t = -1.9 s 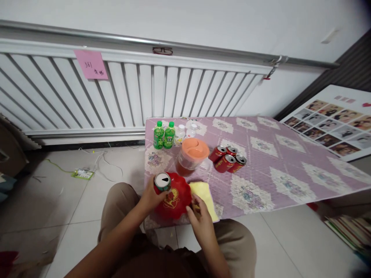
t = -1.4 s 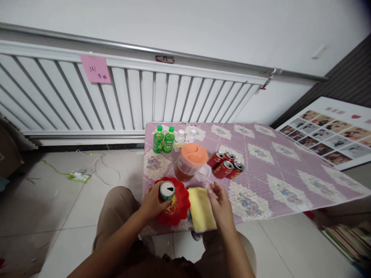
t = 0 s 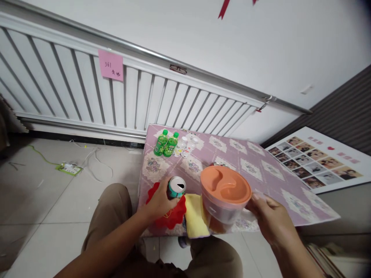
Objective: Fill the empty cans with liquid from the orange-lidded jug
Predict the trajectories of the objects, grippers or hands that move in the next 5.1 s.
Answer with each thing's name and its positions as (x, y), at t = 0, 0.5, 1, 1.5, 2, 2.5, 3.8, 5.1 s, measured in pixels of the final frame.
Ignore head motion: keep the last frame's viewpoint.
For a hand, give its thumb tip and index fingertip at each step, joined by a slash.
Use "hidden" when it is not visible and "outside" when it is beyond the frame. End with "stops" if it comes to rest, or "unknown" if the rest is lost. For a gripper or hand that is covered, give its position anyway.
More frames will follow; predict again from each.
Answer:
teal drink can: (176, 188) (174, 191) (171, 192) (171, 193) stops
clear jug with orange lid: (224, 198) (218, 204) (209, 204) (205, 204) (203, 203) (203, 202) (205, 202) (206, 202)
left hand: (177, 199)/(174, 178) (173, 202)/(173, 181) (169, 203)/(170, 182) (168, 204)/(169, 183) (168, 203)/(169, 184) (167, 204)/(169, 184) (167, 206)/(169, 185) (167, 205)/(169, 187)
right hand: (249, 194)/(249, 205) (239, 200)/(247, 212) (225, 198)/(234, 208) (219, 197)/(225, 202) (216, 194)/(221, 200) (215, 193)/(218, 199) (215, 191)/(224, 201) (215, 193)/(226, 202)

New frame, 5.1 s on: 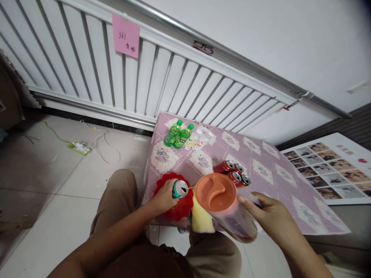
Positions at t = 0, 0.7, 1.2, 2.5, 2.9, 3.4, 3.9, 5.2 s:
right hand: (237, 198)/(247, 209) (237, 198)/(247, 209) (237, 197)/(249, 211) (236, 198)/(249, 211) (235, 198)/(247, 211) (236, 198)/(247, 211) (235, 198)/(247, 212) (229, 196)/(242, 210)

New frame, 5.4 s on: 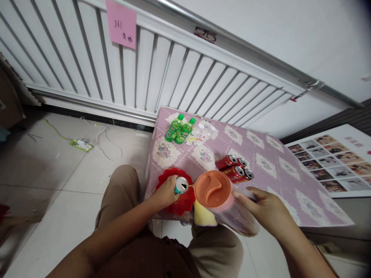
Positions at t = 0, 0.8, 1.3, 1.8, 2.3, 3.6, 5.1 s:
clear jug with orange lid: (224, 202) (221, 201) (220, 201) (219, 200) (215, 199) (212, 159) (210, 159)
yellow cloth: (203, 215) (203, 215) (203, 215) (203, 215) (203, 215) (203, 215) (184, 180)
right hand: (233, 192)/(244, 205) (229, 191)/(238, 202) (228, 192)/(236, 202) (226, 191)/(235, 202) (226, 193)/(235, 204) (230, 166)/(224, 170) (190, 196)/(185, 181)

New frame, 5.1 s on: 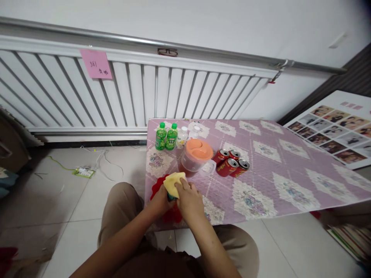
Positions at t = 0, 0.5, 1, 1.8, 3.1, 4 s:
teal drink can: (171, 196) (170, 192) (173, 194) (181, 198) (183, 197) (188, 201)
yellow cloth: (174, 184) (191, 195) (192, 189) (177, 213) (202, 194) (198, 190)
right hand: (181, 198)/(174, 184) (201, 208)/(191, 195) (195, 200)/(191, 185) (180, 221)/(177, 202) (206, 202)/(204, 187) (197, 205)/(197, 188)

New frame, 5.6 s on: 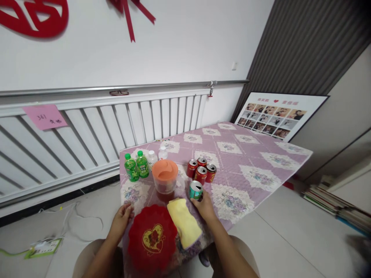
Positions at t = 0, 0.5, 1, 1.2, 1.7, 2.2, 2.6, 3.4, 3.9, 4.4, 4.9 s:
teal drink can: (196, 192) (190, 187) (188, 177) stops
left hand: (133, 206)/(131, 204) (133, 206)/(132, 206) (134, 207)/(132, 206) (134, 206)/(131, 206) (134, 206)/(132, 205) (133, 206)/(132, 204) (133, 206)/(134, 204) (135, 209)/(136, 206) (141, 193)/(142, 188) (161, 148)/(162, 142) (167, 151)/(167, 148)
right hand: (193, 197)/(197, 188) (190, 194)/(193, 189) (188, 198)/(185, 194) (187, 195)/(185, 190) (186, 191)/(185, 186) (187, 188)/(187, 193) (192, 198)/(191, 198) stops

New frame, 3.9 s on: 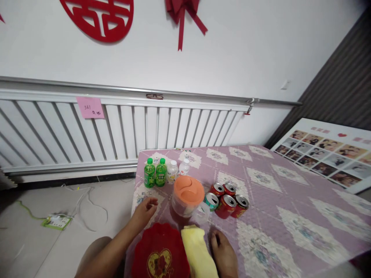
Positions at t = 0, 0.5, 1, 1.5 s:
small clear bottle with white cap: (184, 168) (183, 168) (183, 170) (191, 151)
left hand: (155, 207)/(157, 201) (187, 162)/(188, 156) (190, 166)/(190, 162) (189, 145)/(192, 135)

